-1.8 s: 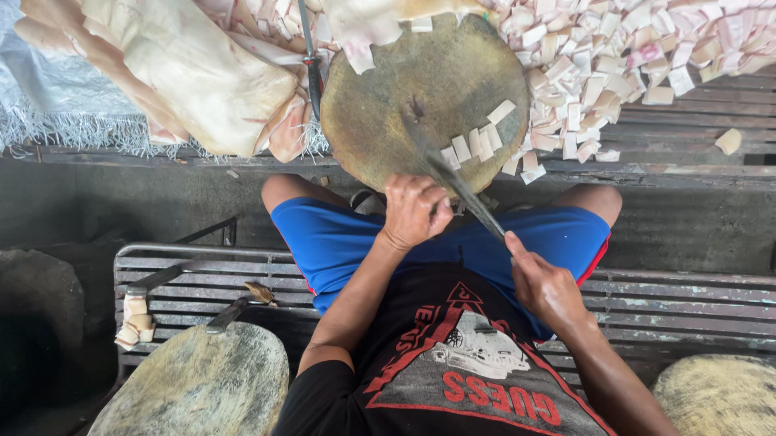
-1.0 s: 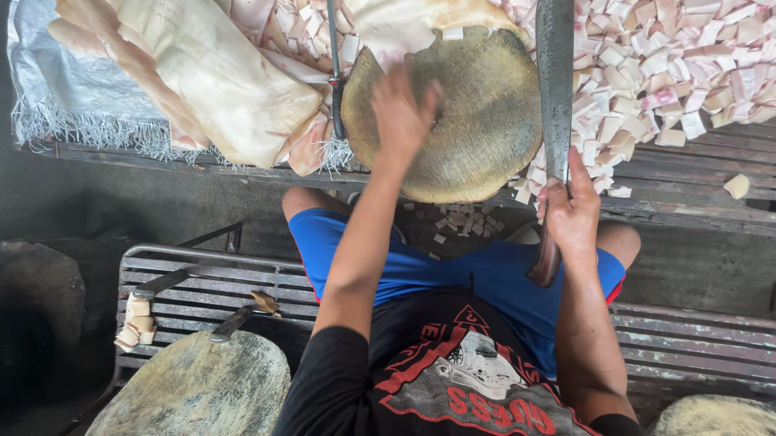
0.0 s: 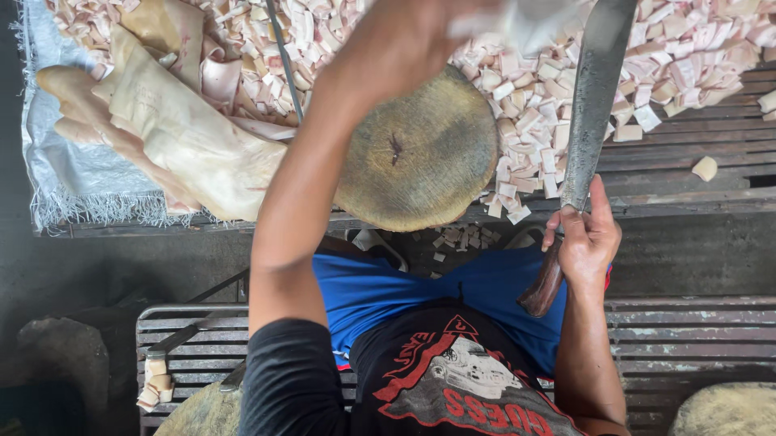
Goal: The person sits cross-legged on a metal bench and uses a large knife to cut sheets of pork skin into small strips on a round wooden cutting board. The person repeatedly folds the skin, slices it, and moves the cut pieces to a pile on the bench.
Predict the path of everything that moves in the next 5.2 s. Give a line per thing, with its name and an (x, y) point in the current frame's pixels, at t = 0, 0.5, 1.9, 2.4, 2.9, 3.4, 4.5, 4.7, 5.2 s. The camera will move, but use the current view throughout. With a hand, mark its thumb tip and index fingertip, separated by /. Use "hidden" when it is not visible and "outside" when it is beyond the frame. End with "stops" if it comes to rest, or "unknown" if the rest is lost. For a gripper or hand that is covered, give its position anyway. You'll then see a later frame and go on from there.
large machete-like knife: (583, 151) (503, 193) (516, 178) (486, 193) (469, 223) (469, 220) (508, 185) (545, 180) (542, 177)
white pork skin sheet with pink mark: (527, 22) (429, 170) (379, 173) (372, 170) (371, 168) (359, 160) (361, 167) stops
left hand: (461, 50)/(470, 34) (397, 192)/(405, 171) (349, 156)/(301, 134) (351, 161)/(301, 141) (344, 170)/(307, 146) (403, 189)/(397, 168) (463, 183)/(464, 172) (472, 187)/(469, 168) (449, 188)/(452, 173)
right hand: (569, 213)/(597, 173) (518, 259)/(527, 226) (527, 258)/(543, 233) (510, 263)/(517, 229) (506, 293)/(502, 256) (496, 288)/(495, 250) (528, 264)/(533, 227) (552, 263)/(571, 236) (549, 262)/(567, 235)

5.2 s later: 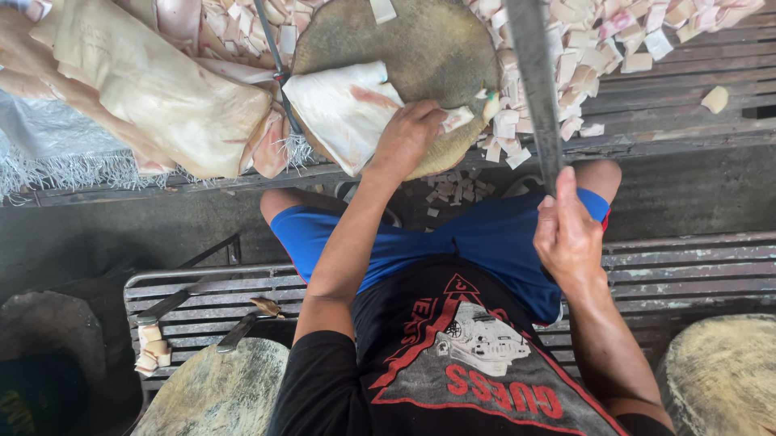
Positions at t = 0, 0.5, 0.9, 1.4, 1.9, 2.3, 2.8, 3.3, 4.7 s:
large machete-like knife: (542, 109) (532, 112) (498, 123) (544, 105) (510, 133) (541, 121) (501, 129) (485, 138) (514, 100)
white pork skin sheet with pink mark: (342, 111) (342, 111) (342, 111) (354, 110) (391, 101) (433, 73) (431, 96) (418, 104) (413, 121)
left hand: (440, 133)/(443, 116) (442, 134)/(439, 115) (437, 132)/(439, 112) (350, 127)/(299, 122) (375, 89)/(351, 65) (379, 33)/(373, 20) (404, 114)/(386, 104) (380, 120)/(370, 120) (378, 145)/(371, 141)
right hand: (550, 202)/(570, 170) (536, 206)/(556, 173) (520, 203)/(529, 168) (552, 186)/(565, 148) (531, 195)/(539, 160) (545, 193)/(561, 156) (529, 206)/(534, 172) (521, 215)/(519, 177) (537, 191)/(554, 165)

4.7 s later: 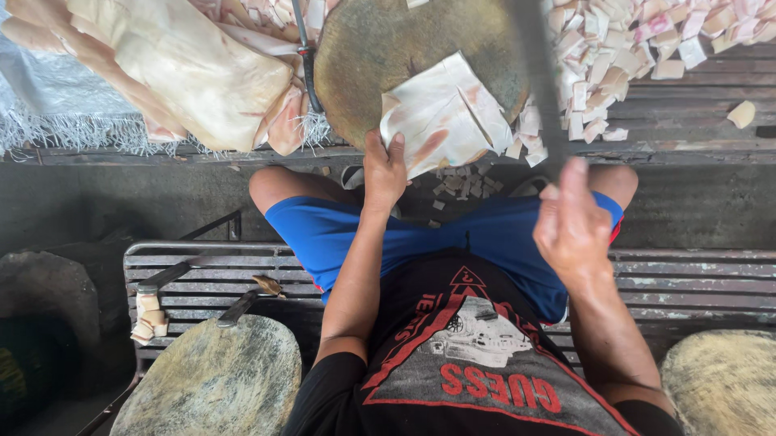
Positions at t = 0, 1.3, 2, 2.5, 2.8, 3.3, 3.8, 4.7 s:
large machete-like knife: (546, 103) (475, 191) (547, 110) (493, 143) (634, 121) (500, 143) (528, 108) (588, 115)
white pork skin sheet with pink mark: (439, 115) (367, 138) (452, 102) (436, 111) (447, 110) (436, 124) (430, 128) (400, 91)
long pork skin strip: hidden (533, 62) (533, 62) (533, 62) (533, 62) (533, 62) (533, 62) (527, 7)
long pork skin strip: hidden hidden hidden hidden hidden hidden (484, 113) (505, 117)
left hand: (399, 136)/(392, 132) (331, 129)/(323, 115) (417, 107)/(409, 102) (414, 123)/(402, 118) (414, 123)/(402, 119) (412, 132)/(403, 126) (411, 141)/(402, 135) (477, 117)/(551, 43)
right hand: (557, 197)/(580, 171) (521, 269)/(514, 230) (560, 189)/(572, 152) (526, 218)/(526, 180) (597, 217)/(630, 190) (531, 222)/(534, 185) (559, 198)/(571, 165) (576, 176)/(598, 141)

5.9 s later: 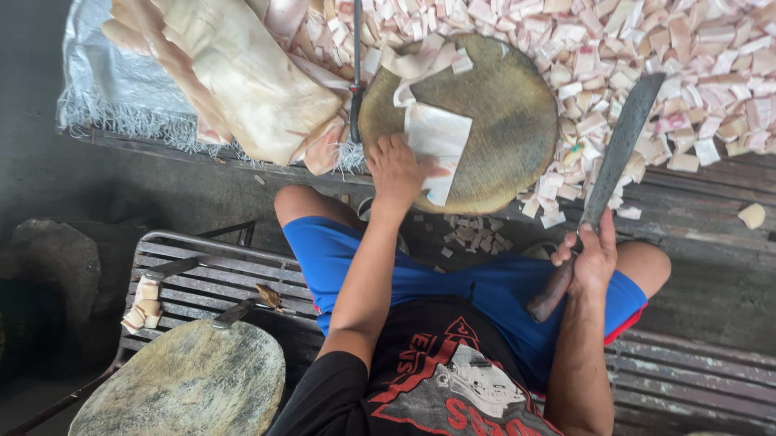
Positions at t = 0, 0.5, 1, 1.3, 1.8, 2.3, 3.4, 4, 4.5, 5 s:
large machete-like knife: (603, 188) (620, 193) (581, 188) (527, 173) (583, 161) (509, 181) (486, 177) (468, 180) (466, 182) (539, 167)
white pork skin sheet with pink mark: (436, 145) (463, 130) (481, 146) (483, 150) (477, 156) (462, 168) (447, 175) (444, 171) (448, 180) hidden
cream pork skin strip: hidden hidden hidden hidden hidden hidden hidden (483, 157) (483, 157) (506, 150)
pink-marked pork skin strip: hidden hidden hidden hidden hidden hidden hidden hidden (469, 164) (494, 156)
left hand: (439, 165)/(402, 139) (451, 137)/(460, 120) (464, 135)/(436, 116) (459, 155)/(441, 112) (453, 151)/(437, 127) (445, 156)/(433, 134) (432, 160)/(423, 140) (430, 163)/(414, 147) (429, 165)/(410, 151) (484, 167)/(494, 125)
right hand: (585, 230)/(607, 206) (586, 242)/(624, 221) (564, 260)/(596, 226) (536, 250)/(550, 215) (577, 254)/(608, 231) (528, 254)/(537, 217) (512, 258)/(517, 218) (498, 255)/(501, 216) (500, 264)/(501, 224) (535, 230)/(554, 197)

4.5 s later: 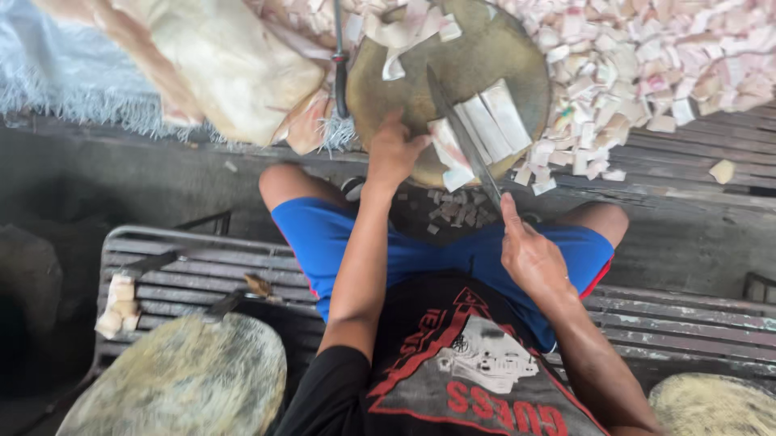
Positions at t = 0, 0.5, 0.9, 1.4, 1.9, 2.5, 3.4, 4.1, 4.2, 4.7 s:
large machete-like knife: (470, 151) (542, 131) (591, 153) (570, 156) (542, 156) (547, 157) (595, 137) (557, 151) (583, 130) (582, 130)
white pork skin strip: (507, 115) (507, 115) (515, 126) (490, 111) (436, 52) (436, 22) (494, 132) stops
cream pork skin strip: (486, 127) (509, 116) (508, 127) (496, 107) (441, 53) (450, 40) stops
pink-marked pork skin strip: hidden (484, 137) (470, 132) (482, 115) (440, 73) (433, 74) stops
pink-marked pork skin strip: (470, 133) (498, 123) (496, 129) (500, 105) (483, 48) (508, 52) stops
left hand: (428, 137)/(408, 124) (484, 135)/(493, 91) (460, 138)/(525, 105) (470, 104)/(483, 91) (430, 56)/(422, 4) (439, 26)/(442, 1) (465, 131)/(468, 118) (478, 134)/(479, 122) stops
right hand: (509, 232)/(509, 192) (540, 196)/(559, 160) (571, 216)/(602, 185) (557, 214)/(583, 183) (536, 208)/(557, 172) (542, 210)/(564, 173) (577, 223)/(606, 194) (566, 223)/(582, 185) (579, 221)/(604, 189) (573, 225)/(597, 196)

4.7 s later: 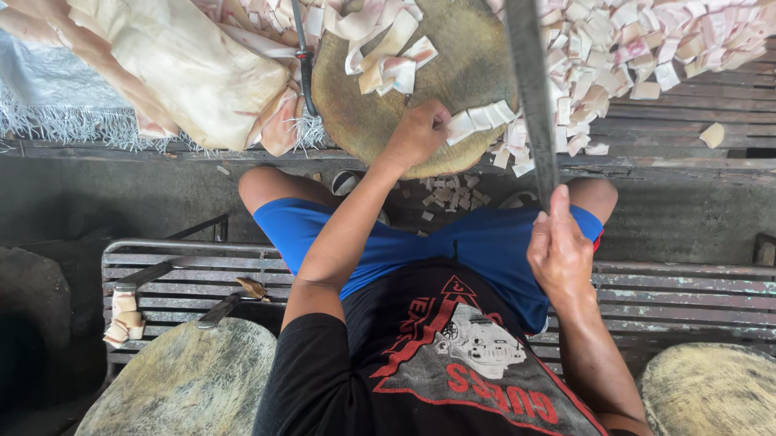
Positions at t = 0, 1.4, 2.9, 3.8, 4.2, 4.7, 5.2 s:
large machete-like knife: (538, 121) (545, 139) (551, 122) (507, 148) (520, 143) (545, 131) (519, 135)
pink-marked pork skin strip: (388, 75) (456, 88) (461, 129) (473, 120) hidden hidden hidden
pink-marked pork skin strip: (417, 53) (417, 53) (417, 53) (409, 58) (412, 56) (476, 125) (470, 135)
left hand: (447, 131)/(443, 119) (446, 88)/(449, 69) (442, 133)/(443, 124) (401, 113)/(393, 90) (408, 90)/(395, 61) (457, 146)/(464, 119) (440, 157)/(442, 127)
right hand: (539, 218)/(557, 188) (549, 208)/(567, 171) (542, 215)/(561, 183) (522, 229)/(534, 193) (536, 222)/(547, 186) (553, 208)/(573, 173) (539, 218)/(550, 181)

